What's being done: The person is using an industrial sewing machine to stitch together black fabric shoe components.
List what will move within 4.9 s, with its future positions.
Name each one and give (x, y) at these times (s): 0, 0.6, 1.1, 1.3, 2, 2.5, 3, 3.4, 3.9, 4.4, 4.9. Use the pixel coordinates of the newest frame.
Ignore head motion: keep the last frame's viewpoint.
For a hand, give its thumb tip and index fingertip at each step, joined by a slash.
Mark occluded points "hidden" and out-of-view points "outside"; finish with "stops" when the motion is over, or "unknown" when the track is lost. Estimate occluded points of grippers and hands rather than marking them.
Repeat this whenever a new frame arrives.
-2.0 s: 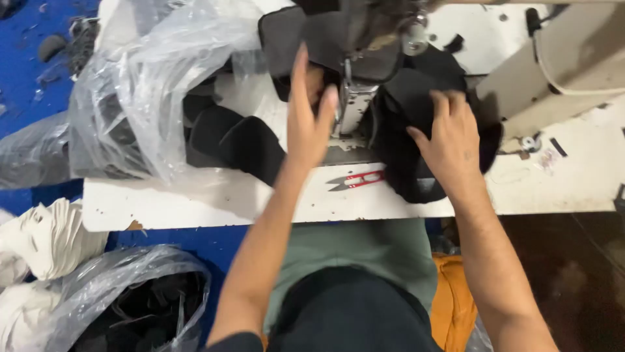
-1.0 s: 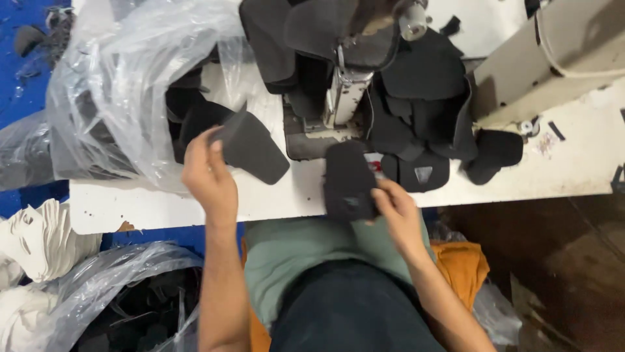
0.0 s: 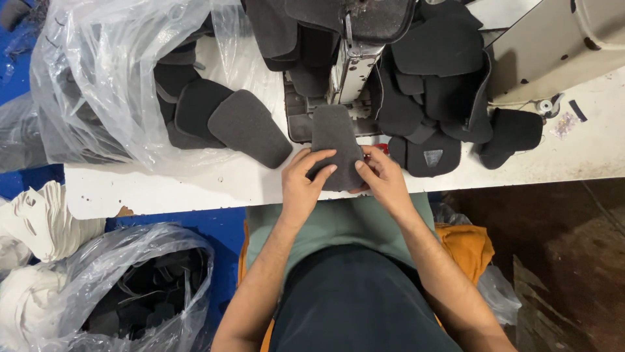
grey fabric shoe tongue piece: (336, 147) (329, 150) (305, 56) (304, 29) (300, 18) outside (272, 39) (272, 36) (270, 29) (305, 85) (303, 60)
left hand: (335, 168)/(332, 151) (329, 179)/(331, 159) (319, 99)/(306, 51) (307, 74)/(304, 22) (301, 73)/(306, 32) (303, 40)/outside (298, 83)/(285, 46) (326, 73)/(307, 32) (324, 62)/(295, 21) (375, 155)/(326, 91) (380, 133)/(327, 71)
right hand: (358, 162)/(352, 154) (362, 165)/(354, 152) (355, 69)/(382, 1) (350, 51)/outside outside outside outside outside outside outside outside

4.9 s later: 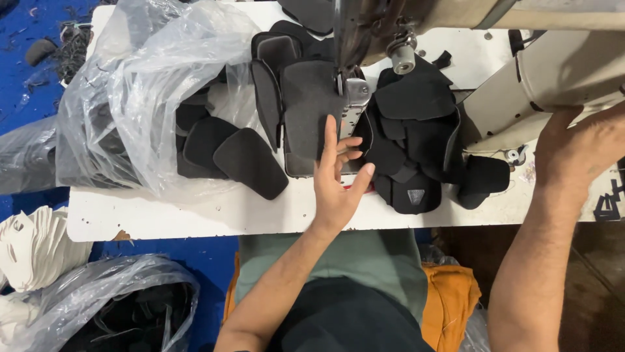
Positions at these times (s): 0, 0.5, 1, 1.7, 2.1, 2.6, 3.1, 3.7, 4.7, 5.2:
grey fabric shoe tongue piece: (312, 110) (314, 54) (308, 77) (308, 77) (308, 77) (308, 77) (308, 77) hidden hidden hidden
grey fabric shoe tongue piece: (251, 162) (251, 162) (242, 162) (281, 174) (325, 181) (329, 181) (323, 165) (308, 86) (302, 56) (288, 108)
black shoe tongue with logo: (415, 94) (415, 94) (400, 102) (343, 191) (346, 199) hidden hidden hidden hidden hidden
left hand: (372, 169)/(331, 119) (312, 86)/(303, 53) (271, 185)/(263, 167) (277, 197)/(263, 173) (323, 210)/(320, 193) (328, 211)/(324, 193) (325, 197)/(328, 176) (314, 120)/(314, 85) (309, 92)/(305, 57) (319, 141)/(310, 112)
right hand: (580, 106)/(613, 81) (557, 111)/(591, 80) (428, 122)/(418, 96) (370, 204)/(370, 199) (352, 200)/(344, 191) (348, 202)/(344, 192) (352, 185)/(345, 172) (363, 110)/(390, 62) (577, 113)/(589, 88) (555, 119)/(570, 99)

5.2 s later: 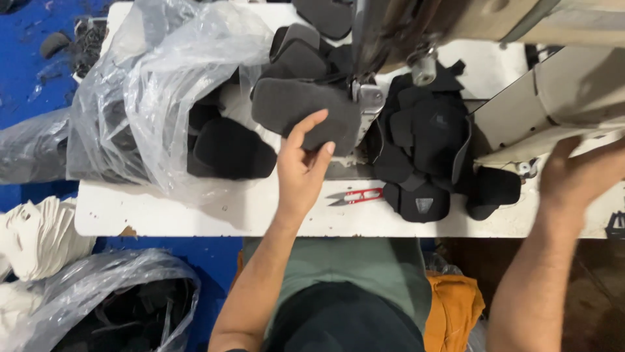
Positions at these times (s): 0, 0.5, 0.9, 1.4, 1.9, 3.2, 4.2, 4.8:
grey fabric shoe tongue piece: (305, 112) (304, 87) (309, 106) (326, 119) (328, 72) (326, 81) stops
grey and black fabric shoe tongue piece: (234, 149) (234, 149) (234, 149) (234, 149) (234, 149) (247, 145) (336, 187) (335, 192)
left hand: (332, 145)/(324, 115) (337, 112)/(322, 82) (347, 150)/(317, 106) (382, 185)/(346, 133) (326, 109)/(314, 70) (225, 166)/(225, 159) (329, 207)/(327, 193) (329, 217)/(330, 202)
right hand: (575, 130)/(593, 111) (596, 136)/(609, 110) (594, 125)/(607, 104) (601, 127)/(613, 112) (598, 137)/outside (382, 220)/(380, 209) (357, 203)/(356, 198) (359, 207)/(358, 195)

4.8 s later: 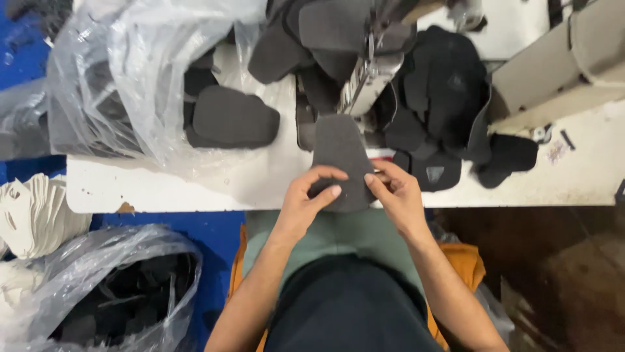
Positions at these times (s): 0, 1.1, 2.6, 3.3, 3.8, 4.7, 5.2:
grey and black fabric shoe tongue piece: (342, 162) (334, 34) (315, 55) (322, 67) (319, 45) (340, 89) (343, 67)
left hand: (337, 189)/(338, 172) (329, 80)/(337, 50) (343, 92)/(334, 57) (342, 108)/(336, 71) (354, 80)/(339, 43) (395, 159)/(359, 101) (386, 146)/(358, 93)
right hand: (369, 177)/(367, 165) outside (615, 94)/outside outside outside outside (607, 104)/outside

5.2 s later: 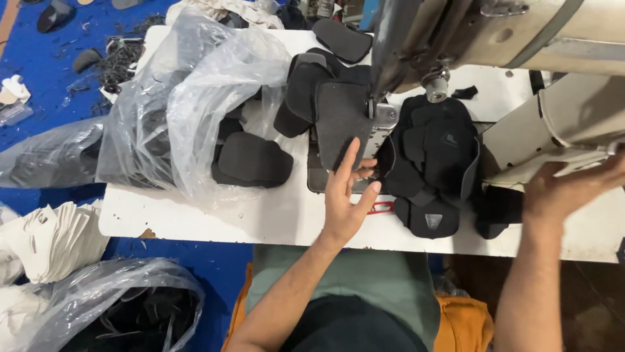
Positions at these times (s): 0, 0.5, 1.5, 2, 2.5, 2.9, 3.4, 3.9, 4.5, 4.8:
grey and black fabric shoe tongue piece: (342, 122) (339, 68) (337, 102) stops
grey fabric shoe tongue piece: (255, 158) (255, 158) (255, 158) (249, 165) (311, 183) (325, 209) (342, 203) (341, 204) (341, 211) (341, 199)
black shoe tongue with logo: (449, 153) (449, 153) (442, 142) (476, 167) (350, 208) (351, 209) hidden hidden hidden hidden
left hand: (378, 185)/(356, 142) (336, 115)/(312, 78) (297, 187)/(292, 170) (241, 179)/(241, 135) (316, 201)/(300, 187) (327, 225)/(301, 195) (340, 227)/(341, 215) (339, 227)/(340, 216) (335, 234)/(336, 223) (338, 228)/(345, 211)
right hand: (568, 161)/(618, 148) (468, 165)/(469, 144) (446, 154)/(439, 120) (494, 190)/(519, 179) (366, 226)/(368, 212) (361, 225)/(358, 212) (364, 224)/(358, 211) (363, 223)/(359, 212) (365, 227)/(360, 213) (367, 214)/(360, 200)

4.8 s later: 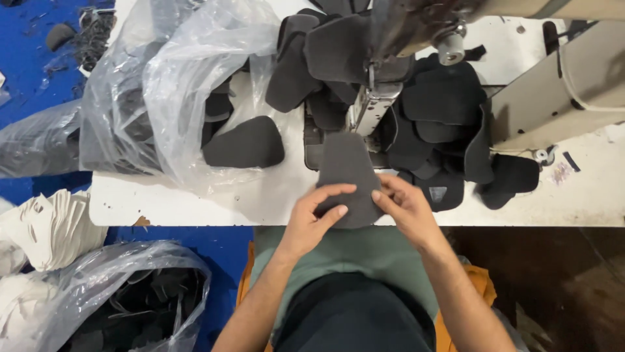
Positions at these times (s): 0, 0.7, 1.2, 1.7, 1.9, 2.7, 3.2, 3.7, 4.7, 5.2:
grey fabric shoe tongue piece: (348, 180) (338, 82) (337, 76) (340, 72) (336, 62) (319, 95) (317, 85) (319, 104) (331, 99) (346, 53)
left hand: (345, 211)/(352, 192) (334, 117)/(335, 79) (334, 109)/(339, 87) (337, 102)/(341, 75) (333, 92)/(338, 64) (346, 131)/(341, 101) (350, 109)/(340, 81) (363, 140)/(335, 98) (363, 149)/(340, 109) (299, 157)/(290, 138)
right hand: (375, 194)/(367, 179) (371, 97)/(398, 57) (617, 112)/outside (622, 118)/outside (622, 121)/outside (621, 121)/(604, 105) (622, 111)/outside (620, 117)/outside (599, 119)/outside (463, 122)/(460, 103)

